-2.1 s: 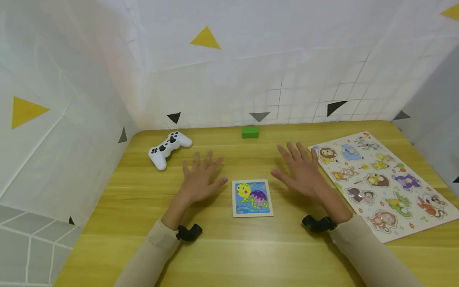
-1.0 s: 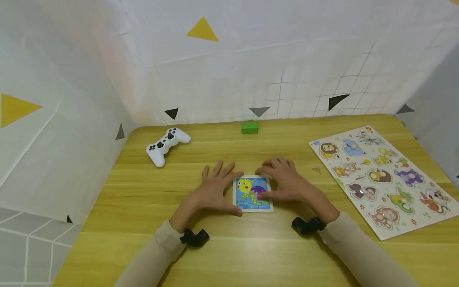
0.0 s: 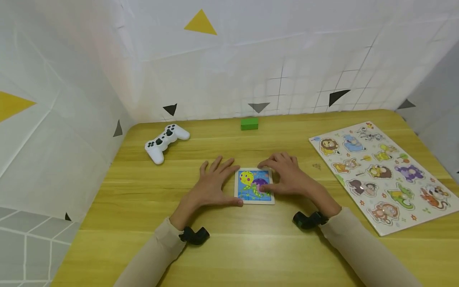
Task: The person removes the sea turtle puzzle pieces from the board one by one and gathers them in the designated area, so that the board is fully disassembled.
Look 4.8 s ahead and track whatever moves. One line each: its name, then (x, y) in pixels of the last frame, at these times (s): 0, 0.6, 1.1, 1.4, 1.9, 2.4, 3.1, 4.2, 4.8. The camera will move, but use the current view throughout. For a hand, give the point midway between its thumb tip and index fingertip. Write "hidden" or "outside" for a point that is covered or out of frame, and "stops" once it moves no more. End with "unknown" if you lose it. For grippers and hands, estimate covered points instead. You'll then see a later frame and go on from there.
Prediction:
right hand: (264, 179) (254, 175) (248, 175) stops

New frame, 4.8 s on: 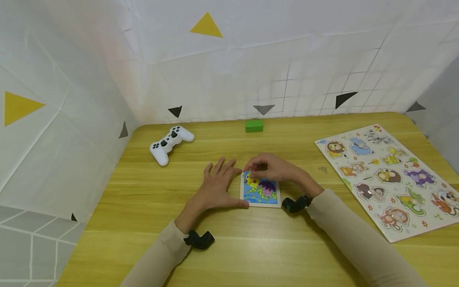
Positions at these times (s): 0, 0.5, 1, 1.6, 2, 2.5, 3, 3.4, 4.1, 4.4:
blue and yellow corner puzzle piece: (250, 175) (252, 172) (255, 162) (257, 158) (256, 159) (254, 151) (252, 148) stops
right hand: (252, 175) (255, 168) (259, 159) (260, 157) (260, 158) (257, 151) (255, 147) stops

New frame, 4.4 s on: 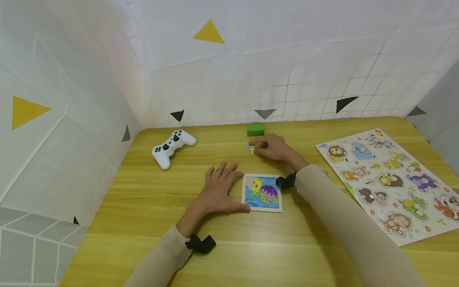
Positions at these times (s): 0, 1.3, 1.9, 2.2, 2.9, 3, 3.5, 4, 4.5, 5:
right hand: (256, 147) (263, 147) (260, 172) (264, 180) (264, 182) stops

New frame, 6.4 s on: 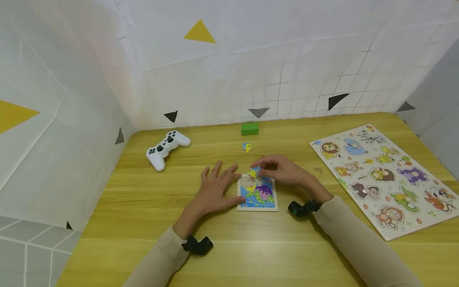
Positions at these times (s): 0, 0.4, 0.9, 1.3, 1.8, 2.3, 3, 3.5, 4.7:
yellow and blue edge puzzle piece: (255, 172) (257, 167) (258, 161) (259, 152) (262, 146) stops
right hand: (259, 170) (262, 164) (265, 159) (265, 151) (267, 145) stops

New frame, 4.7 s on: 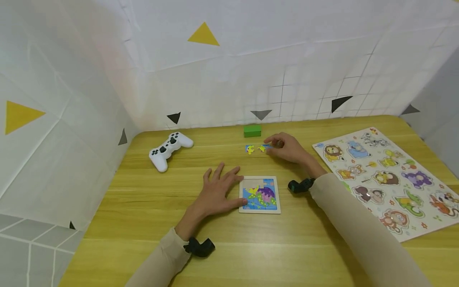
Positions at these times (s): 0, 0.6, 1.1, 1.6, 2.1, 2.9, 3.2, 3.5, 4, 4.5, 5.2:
right hand: (271, 147) (273, 156) (274, 171) (271, 188) (271, 190) (271, 191) (271, 186) (272, 186) stops

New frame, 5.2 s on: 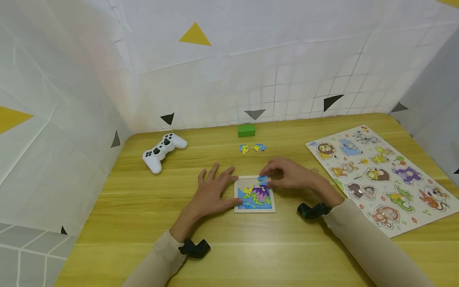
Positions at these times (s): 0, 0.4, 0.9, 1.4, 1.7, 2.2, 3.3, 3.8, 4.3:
blue and purple corner puzzle piece: (263, 181) (264, 181) (266, 175) (271, 167) (275, 165) (277, 157) (275, 146) stops
right hand: (267, 182) (268, 181) (270, 175) (277, 168) (280, 165) (282, 156) (281, 146) stops

